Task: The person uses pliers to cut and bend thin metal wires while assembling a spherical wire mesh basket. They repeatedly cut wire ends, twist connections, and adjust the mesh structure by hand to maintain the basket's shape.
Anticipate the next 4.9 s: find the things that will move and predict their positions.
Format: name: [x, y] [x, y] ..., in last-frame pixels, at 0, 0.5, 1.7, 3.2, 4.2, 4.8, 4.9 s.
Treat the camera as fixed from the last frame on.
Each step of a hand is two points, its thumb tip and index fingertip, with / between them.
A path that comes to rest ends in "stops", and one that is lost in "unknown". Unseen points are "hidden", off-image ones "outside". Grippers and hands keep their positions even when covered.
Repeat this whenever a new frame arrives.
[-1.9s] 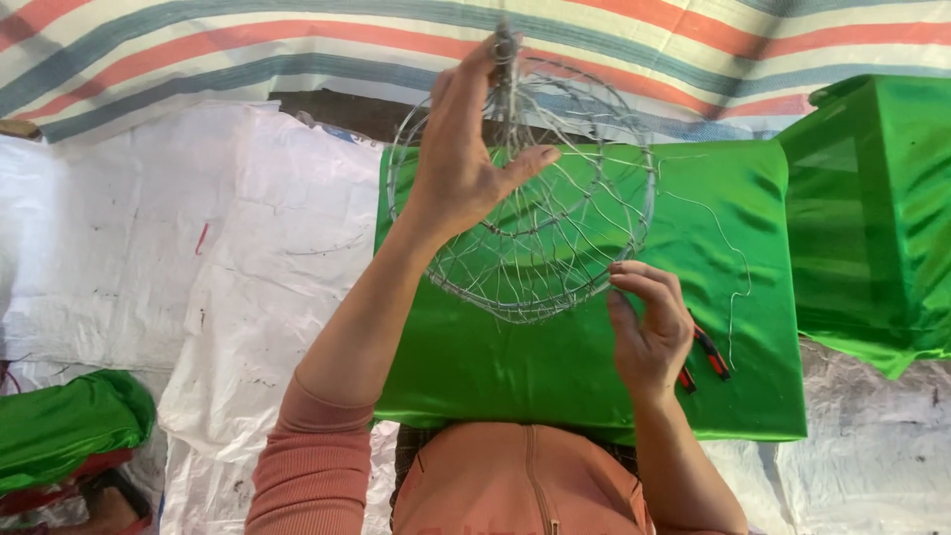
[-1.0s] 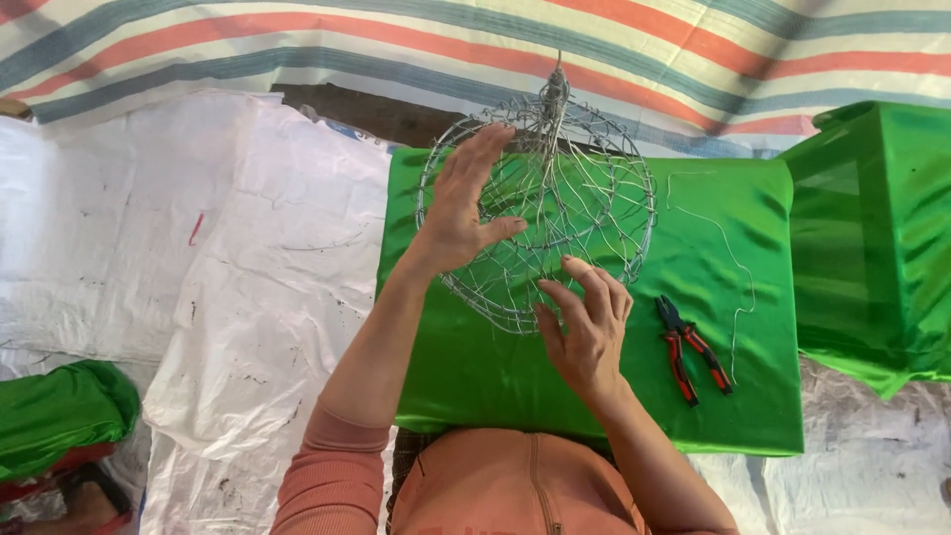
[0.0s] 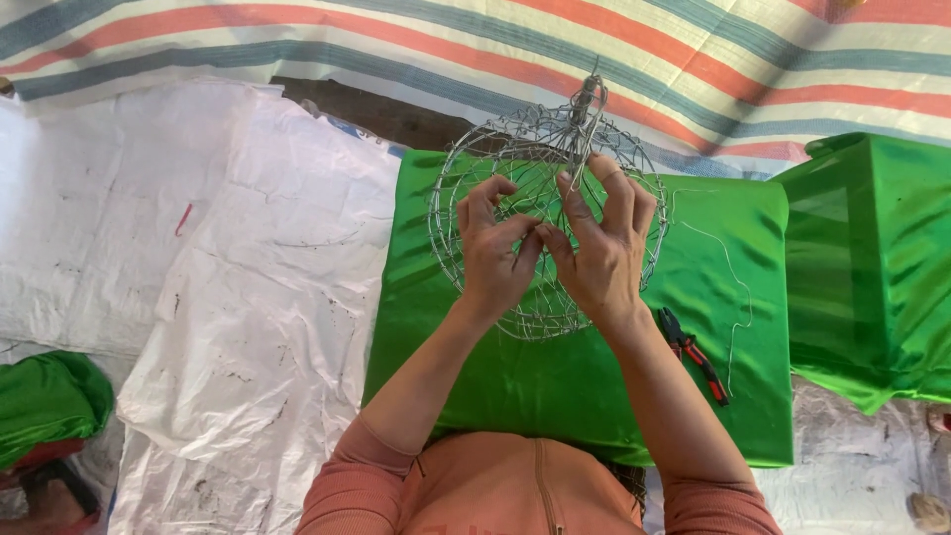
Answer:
round wire mesh basket: [548, 220] [556, 220] [585, 225] [567, 213] stops
left hand: [542, 222]/[536, 232] [548, 213]/[540, 238] [613, 209]/[559, 125] [599, 311]/[633, 305] [629, 302]/[657, 289] [620, 299]/[641, 280] [618, 298]/[639, 279]
right hand: [540, 218]/[561, 174] [544, 203]/[564, 177] [628, 338]/[639, 321] [607, 332]/[619, 314] [606, 326]/[644, 296] [605, 319]/[621, 302] [607, 317]/[620, 304]

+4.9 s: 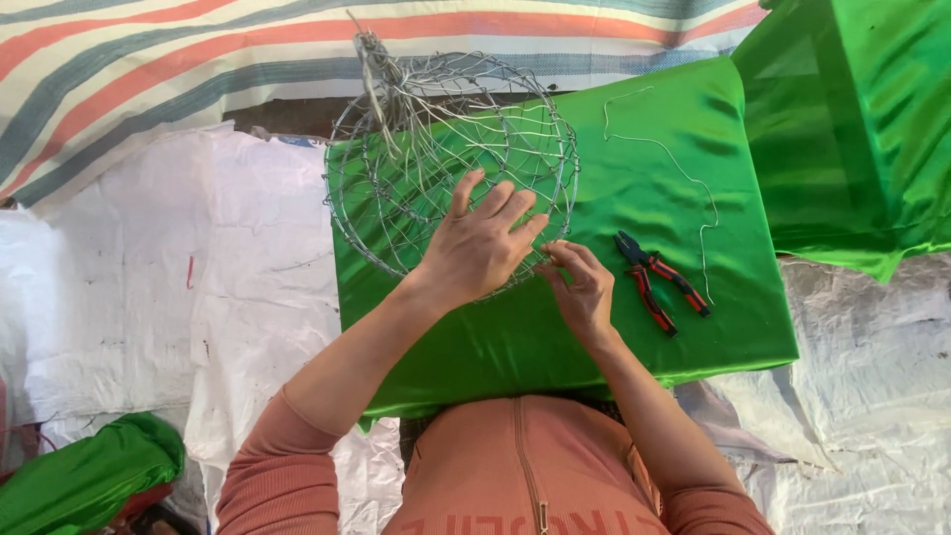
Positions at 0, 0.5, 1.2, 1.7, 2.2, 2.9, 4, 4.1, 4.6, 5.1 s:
round wire mesh basket: [452, 172] [447, 169] [447, 161] [439, 166] [461, 168] [428, 174] [414, 174] [414, 176] [404, 189] [394, 196]
red and black pliers: [652, 275] [652, 275] [652, 275] [652, 275] [652, 275] [652, 275] [567, 320] [532, 322] [486, 317] [482, 301]
left hand: [524, 246]/[537, 221] [499, 278]/[526, 248] [491, 265]/[510, 262] [481, 266]/[511, 258] [439, 305]/[390, 273] [464, 280]/[457, 260] [451, 262]/[427, 242] [450, 265]/[429, 245] [431, 260]/[401, 225] [422, 228]/[396, 190]
right hand: [537, 266]/[544, 249] [527, 289]/[544, 265] [511, 284]/[525, 272] [545, 288]/[564, 261] [520, 274]/[535, 257] [537, 285]/[546, 264] [560, 369]/[550, 321] [526, 377]/[515, 330] [497, 367]/[489, 344] [499, 355]/[489, 332]

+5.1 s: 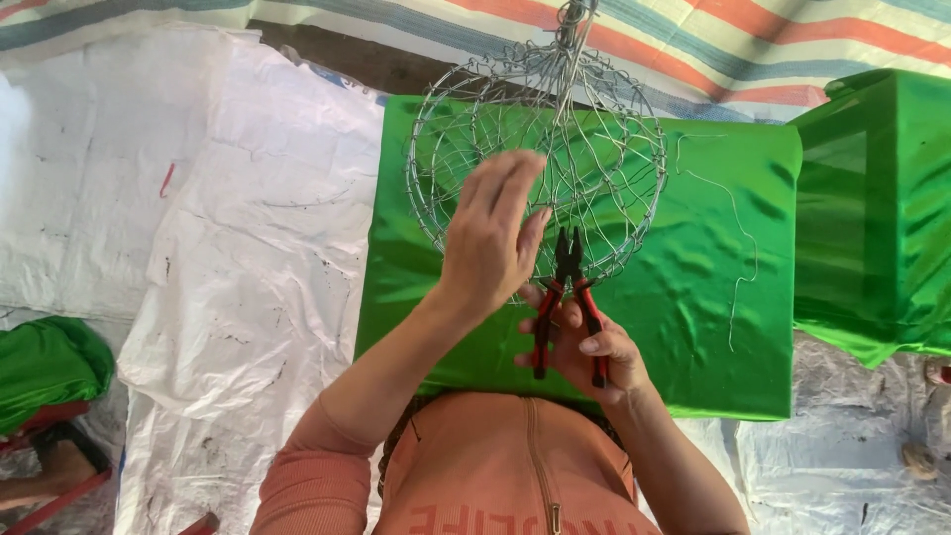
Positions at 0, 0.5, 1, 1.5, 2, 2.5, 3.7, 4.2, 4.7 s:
red and black pliers: [568, 296] [566, 289] [561, 290] [561, 291] [563, 303] [627, 277] [620, 288] [602, 279] [613, 307]
left hand: [549, 208]/[545, 162] [566, 181]/[521, 120] [576, 193]/[534, 122] [576, 194]/[535, 121] [569, 187]/[539, 116] [572, 207]/[550, 148] [575, 260]/[577, 255] [580, 262]/[578, 265] [573, 262]/[573, 262]
right hand: [584, 353]/[577, 328] [576, 346]/[573, 322] [567, 346]/[566, 323] [554, 333]/[555, 321] [566, 348]/[541, 310] [619, 327]/[614, 304] [610, 336]/[623, 317] [581, 321]/[605, 311] [602, 358]/[594, 328]

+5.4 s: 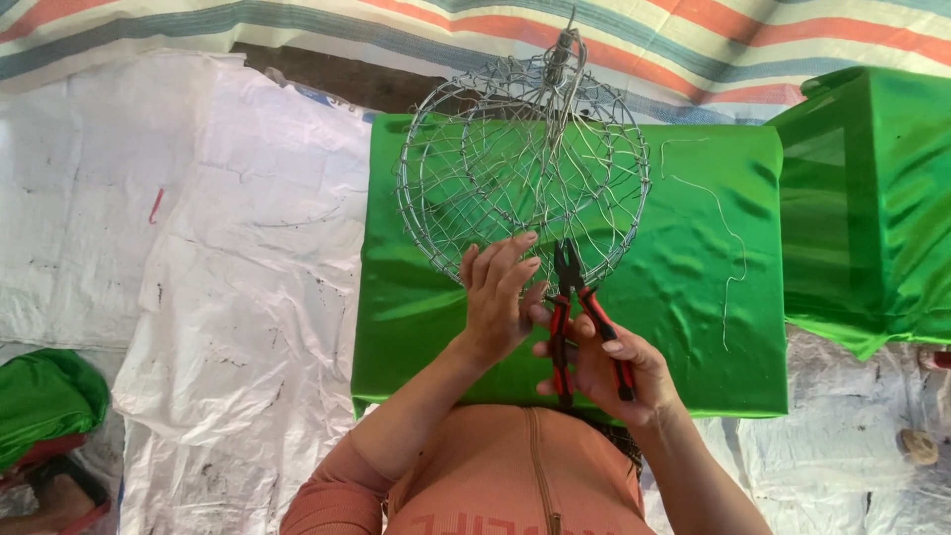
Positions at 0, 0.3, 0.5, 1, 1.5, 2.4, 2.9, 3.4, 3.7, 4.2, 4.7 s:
red and black pliers: [578, 309] [576, 302] [571, 308] [572, 301] [568, 297] [565, 294] [589, 329] [609, 339] [605, 332] [605, 324] [573, 305]
left hand: [548, 280]/[539, 258] [547, 277]/[539, 258] [547, 278]/[540, 258] [550, 280]/[543, 259] [543, 284]/[542, 255] [543, 284]/[543, 254] [517, 226]/[503, 190] [542, 216]/[552, 183] [555, 229]/[568, 205] [555, 236]/[548, 227] [538, 233]/[548, 222]
right hand: [607, 352]/[590, 334] [601, 355]/[590, 333] [596, 364]/[587, 339] [592, 356]/[586, 330] [586, 351]/[579, 328] [563, 339]/[561, 330] [575, 382]/[560, 336] [589, 385]/[582, 339] [607, 377]/[593, 344] [622, 369]/[597, 323] [599, 347]/[566, 334]

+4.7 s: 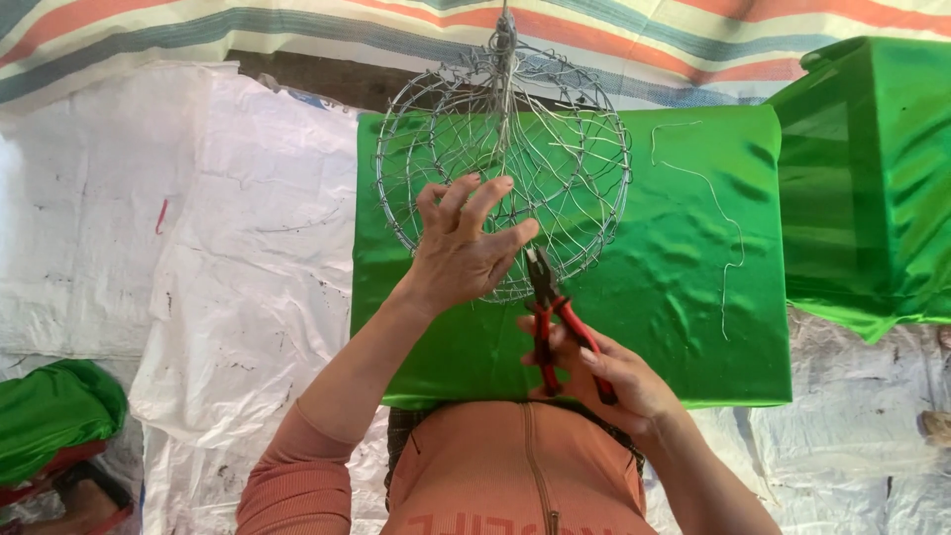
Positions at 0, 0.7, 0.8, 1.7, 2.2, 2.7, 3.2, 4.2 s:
red and black pliers: [556, 312] [545, 301] [546, 301] [578, 308] [563, 283] [560, 284] [557, 283] [572, 295]
right hand: [582, 354]/[550, 342] [580, 342]/[557, 330] [574, 344]/[558, 330] [557, 358]/[564, 325] [546, 315]/[567, 292] [551, 314]/[566, 299] [551, 313]/[576, 273] [555, 340]/[577, 320]

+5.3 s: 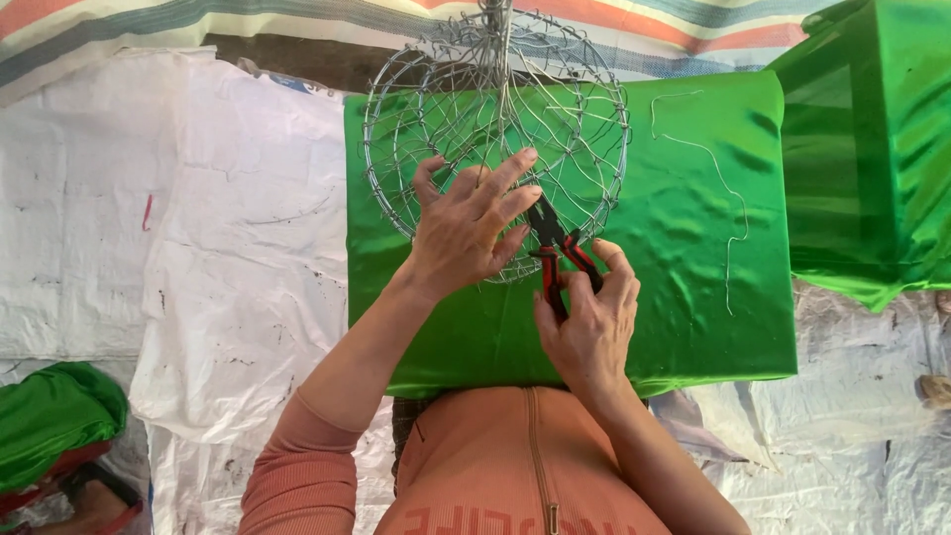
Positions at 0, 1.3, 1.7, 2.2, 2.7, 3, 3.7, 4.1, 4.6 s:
red and black pliers: [560, 253] [567, 305] [548, 267] [549, 262] [544, 261] [541, 261] [534, 259] [536, 251] [537, 249]
left hand: [526, 216]/[540, 187] [528, 220]/[531, 192] [525, 222]/[526, 192] [531, 230]/[526, 189] [531, 232]/[527, 186] [531, 232]/[527, 189] [529, 229]/[527, 184] [531, 223]/[528, 170] [534, 225]/[524, 164]
right hand: [542, 291]/[563, 284] [568, 368]/[572, 348] [567, 326]/[562, 306] [589, 313]/[573, 304] [586, 317]/[563, 300] [571, 320]/[558, 303] [556, 317]/[537, 300] [565, 311]/[544, 289] [567, 313]/[549, 288]

